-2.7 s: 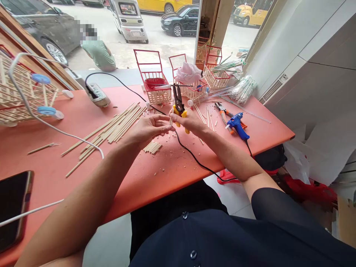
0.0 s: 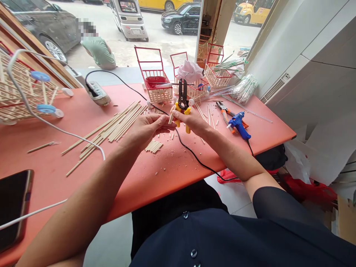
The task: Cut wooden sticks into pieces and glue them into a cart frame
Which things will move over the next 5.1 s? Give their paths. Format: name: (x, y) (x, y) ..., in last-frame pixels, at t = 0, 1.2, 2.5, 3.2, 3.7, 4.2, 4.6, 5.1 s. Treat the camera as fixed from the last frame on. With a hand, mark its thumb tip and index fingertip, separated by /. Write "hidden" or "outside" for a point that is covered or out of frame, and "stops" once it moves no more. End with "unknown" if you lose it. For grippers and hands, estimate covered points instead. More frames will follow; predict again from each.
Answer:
yellow-handled wire cutters: (182, 105) (174, 119) (172, 122) stops
thin wooden stick: (171, 117) (161, 106) (164, 113) stops
left hand: (174, 116)/(173, 121) (164, 118)/(161, 115) (166, 124)/(163, 123) (166, 124)/(162, 125) (167, 123)/(162, 125) (167, 123)/(163, 123) (167, 121)/(164, 122) (168, 124)/(162, 125)
right hand: (163, 110)/(172, 115) (160, 124)/(177, 128) (164, 127)/(177, 131) (164, 129)/(177, 133) (161, 128)/(175, 131) stops

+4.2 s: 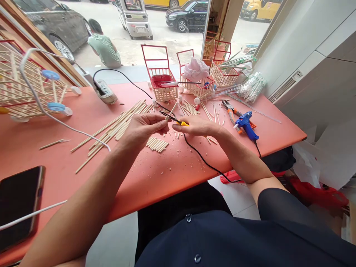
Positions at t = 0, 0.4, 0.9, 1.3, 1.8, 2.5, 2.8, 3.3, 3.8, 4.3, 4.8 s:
yellow-handled wire cutters: (179, 122) (177, 121) (177, 121) (176, 122) (175, 124) (176, 120) (176, 121) (173, 123) (179, 116) (188, 119) (185, 118)
thin wooden stick: (171, 112) (171, 111) (170, 113) (169, 113) (167, 114) (163, 119) (162, 119) (158, 121) (151, 109) (151, 135) hidden
left hand: (174, 123)/(170, 123) (173, 121)/(170, 122) (175, 124)/(168, 124) (173, 124)/(169, 124) (172, 124)/(167, 125) (168, 124)/(162, 126) (167, 123)/(163, 125) (166, 126)/(159, 129) (158, 110)/(152, 114) (148, 137)/(145, 139) (143, 139)/(143, 142)
right hand: (166, 129)/(183, 131) (166, 125)/(181, 130) (165, 127)/(180, 132) (168, 128)/(181, 130) (167, 129)/(181, 131) (160, 127)/(177, 134) (161, 128)/(179, 132) (157, 130)/(179, 135) (164, 115)/(179, 130) (194, 126)/(194, 122) unknown

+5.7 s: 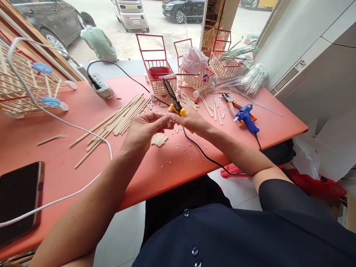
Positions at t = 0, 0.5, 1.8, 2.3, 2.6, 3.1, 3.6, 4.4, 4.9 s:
yellow-handled wire cutters: (177, 106) (178, 106) (181, 102) (181, 102) (179, 104) (181, 104) (176, 114) (177, 117) (177, 118)
short wooden stick piece: (169, 120) (169, 120) (173, 119) (172, 118) (172, 117) (160, 105) (162, 111) (165, 115) (164, 117)
left hand: (175, 114)/(169, 120) (181, 118)/(161, 117) (178, 122)/(168, 116) (177, 121)/(165, 117) (176, 114)/(168, 117) (167, 110)/(161, 111) (172, 113)/(167, 113) (170, 118)/(167, 118) (170, 120)/(166, 120)
right hand: (160, 115)/(171, 115) (162, 118)/(171, 118) (162, 114)/(175, 117) (161, 111)/(174, 116) (166, 111)/(173, 111) (164, 109)/(177, 115) (162, 122)/(172, 123) (164, 127)/(176, 128) (164, 128)/(178, 129)

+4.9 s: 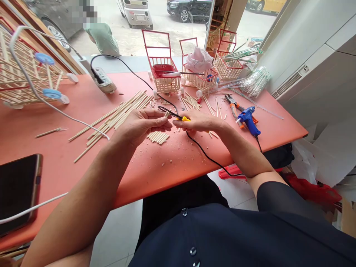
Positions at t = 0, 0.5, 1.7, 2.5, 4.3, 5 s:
yellow-handled wire cutters: (180, 117) (179, 118) (178, 115) (177, 114) (187, 101) (197, 90)
short wooden stick piece: (167, 115) (167, 116) (165, 110) (163, 106) (142, 131) hidden
left hand: (173, 118)/(169, 119) (172, 119)/(168, 119) (171, 112)/(166, 117) (168, 110)/(163, 117) (142, 129)/(137, 133) (180, 122)/(175, 127)
right hand: (166, 126)/(180, 128) (165, 127)/(180, 129) (161, 121)/(175, 128) (160, 114)/(178, 129) (172, 99)/(182, 109) (190, 78)/(180, 104)

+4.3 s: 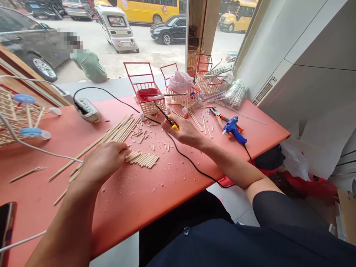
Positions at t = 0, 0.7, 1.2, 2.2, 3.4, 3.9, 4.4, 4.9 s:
yellow-handled wire cutters: (170, 122) (178, 111) (176, 112) (172, 108) (168, 111) stops
left hand: (129, 154)/(123, 159) (165, 143)/(161, 148) (162, 123)/(158, 138) (126, 150)/(124, 152) (128, 141)/(130, 144) (141, 139)/(141, 141) (127, 147)/(124, 151) (130, 148)/(125, 152)
right hand: (154, 123)/(168, 129) (169, 102)/(164, 124) (160, 114)/(150, 124) (168, 105)/(167, 118) (164, 112)/(164, 121) (162, 111)/(163, 120) (160, 113)/(157, 115) (163, 109)/(159, 113)

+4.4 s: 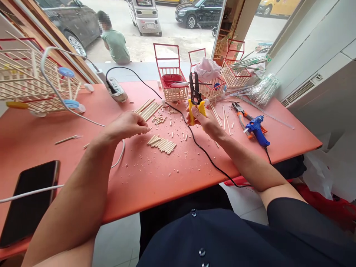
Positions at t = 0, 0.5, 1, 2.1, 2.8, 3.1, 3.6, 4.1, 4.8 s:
yellow-handled wire cutters: (196, 100) (198, 98) (207, 104) (199, 101) (185, 118) stops
left hand: (150, 131)/(146, 133) (151, 132)/(147, 135) (159, 121)/(157, 122) (170, 124)/(172, 128) (166, 126)/(167, 128) (166, 124)/(167, 127) (166, 123)/(166, 127) (166, 124)/(166, 127) (181, 130)/(176, 126)
right hand: (187, 101)/(181, 103) (190, 98)/(183, 102) (200, 109)/(211, 105) (189, 105)/(197, 102) (177, 123)/(185, 112) (180, 124)/(187, 112) (223, 109)/(223, 107) (219, 118)/(217, 115) (172, 128)/(178, 128)

